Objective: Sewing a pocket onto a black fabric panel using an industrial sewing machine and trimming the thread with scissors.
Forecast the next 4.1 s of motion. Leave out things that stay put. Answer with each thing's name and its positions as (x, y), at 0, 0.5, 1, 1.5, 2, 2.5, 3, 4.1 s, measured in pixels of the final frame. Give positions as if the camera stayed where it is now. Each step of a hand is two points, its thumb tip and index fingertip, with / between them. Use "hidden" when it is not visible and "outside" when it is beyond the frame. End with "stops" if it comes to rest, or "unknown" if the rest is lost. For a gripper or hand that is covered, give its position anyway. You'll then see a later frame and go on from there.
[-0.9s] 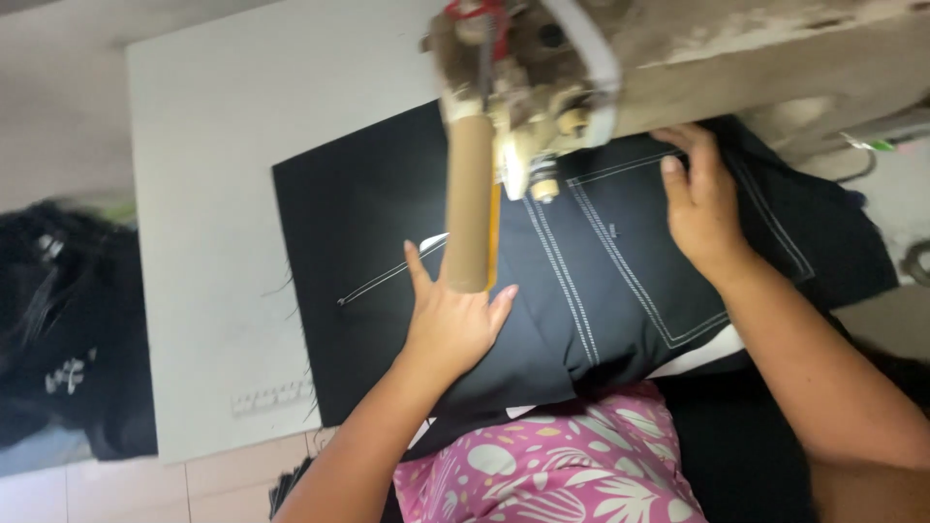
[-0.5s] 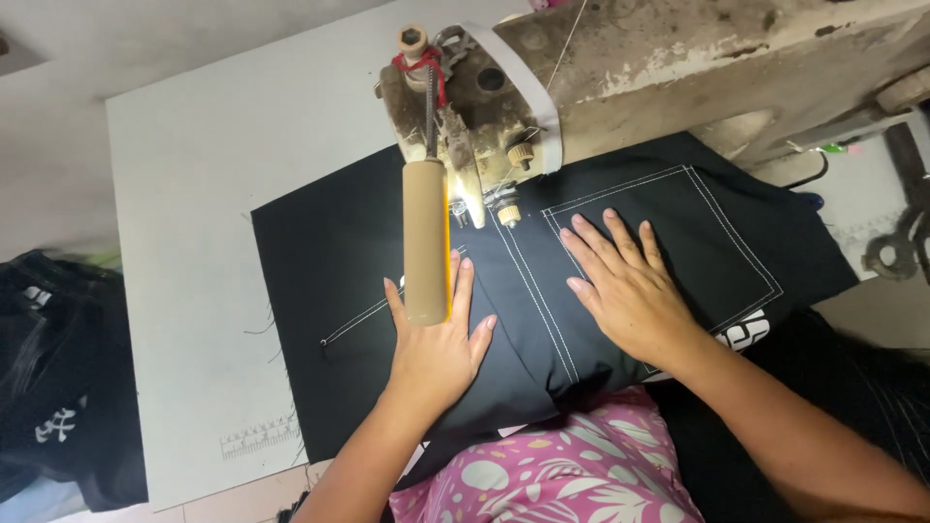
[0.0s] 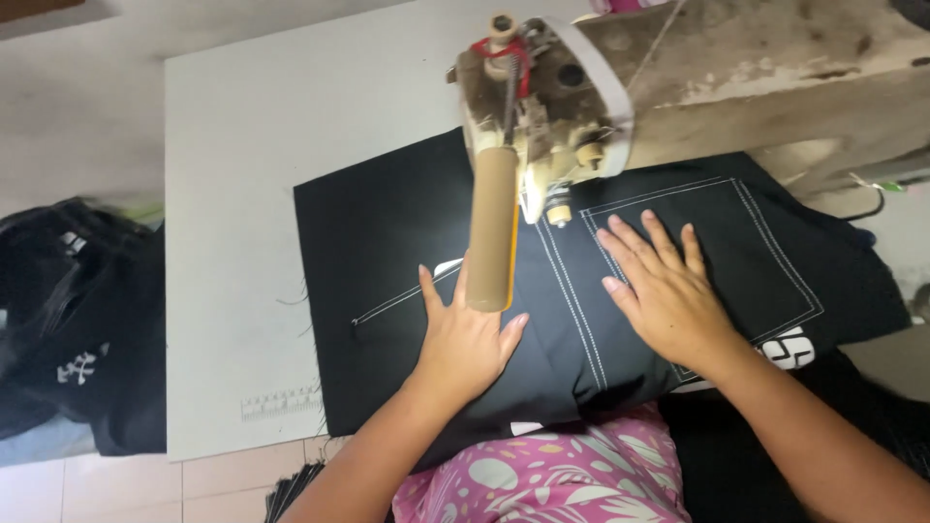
left hand: (527, 317)/(507, 265) (521, 294)/(511, 245) (518, 288)/(499, 230) (521, 286)/(500, 230) (524, 287)/(513, 236) (519, 288)/(509, 233) (517, 288)/(511, 236) (517, 282)/(515, 229)
right hand: (609, 283)/(601, 234) (607, 257)/(597, 213) (696, 221)/(682, 204) (863, 210)/(863, 226) (506, 201)/(521, 200) (536, 215)/(540, 158) (542, 236)/(545, 243) (875, 243)/(868, 184)

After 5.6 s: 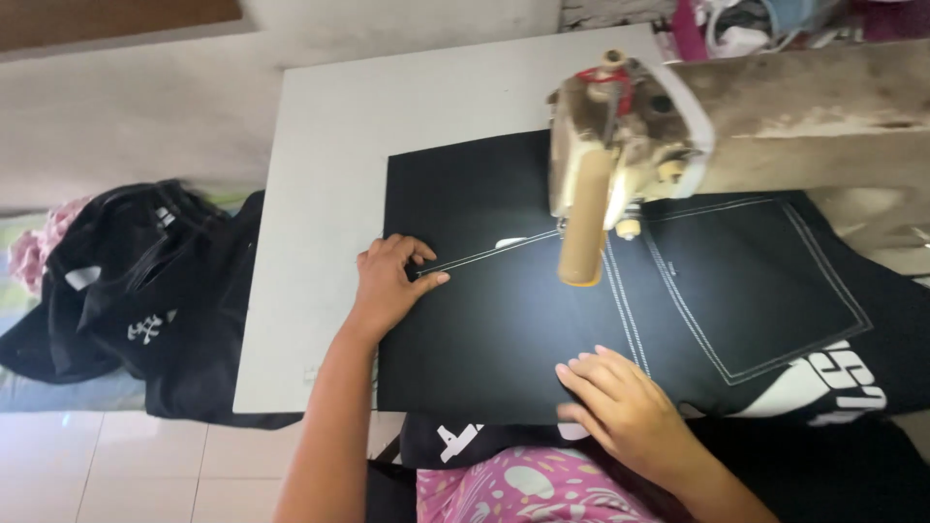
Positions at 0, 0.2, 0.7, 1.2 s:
left hand: (446, 278)/(432, 265) (445, 276)/(423, 274) (437, 269)/(424, 269) (556, 312)/(554, 263)
right hand: (559, 408)/(561, 371) (572, 416)/(560, 372) (630, 329)/(631, 282) (645, 305)/(661, 255)

